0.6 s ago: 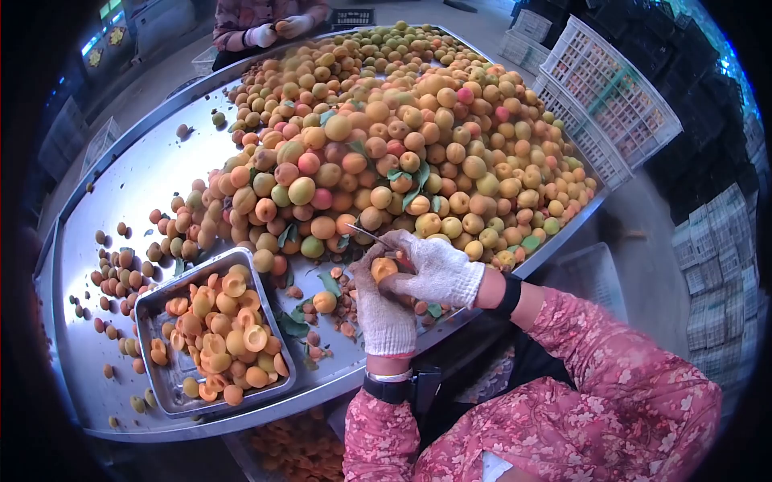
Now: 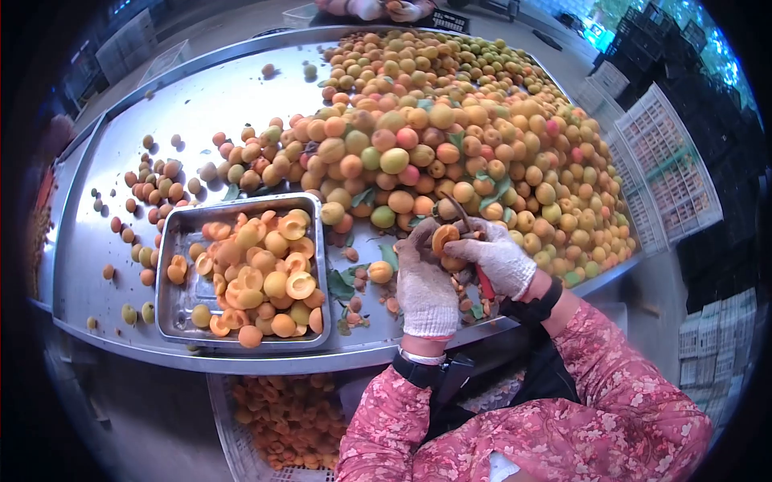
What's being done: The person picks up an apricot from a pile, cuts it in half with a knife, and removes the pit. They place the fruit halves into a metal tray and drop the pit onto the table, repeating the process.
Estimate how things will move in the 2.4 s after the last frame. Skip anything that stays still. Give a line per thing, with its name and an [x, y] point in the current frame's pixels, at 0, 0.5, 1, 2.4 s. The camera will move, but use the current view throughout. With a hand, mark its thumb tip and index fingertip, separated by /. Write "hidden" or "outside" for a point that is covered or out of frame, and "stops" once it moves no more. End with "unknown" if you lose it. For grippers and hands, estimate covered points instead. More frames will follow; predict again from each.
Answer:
red-handled knife: [466, 224] [293, 173] hidden [460, 235]
orange apricot: [448, 245] [301, 191] hidden hidden
yellow-orange apricot: [380, 272] [380, 272] [377, 273] [451, 259]
left hand: [397, 244]/[429, 227] [419, 251]/[409, 234] [455, 275]/[447, 258] [423, 248]/[455, 238]
right hand: [450, 242]/[446, 231] [299, 216]/[298, 206] [382, 282]/[379, 263] [473, 266]/[456, 236]

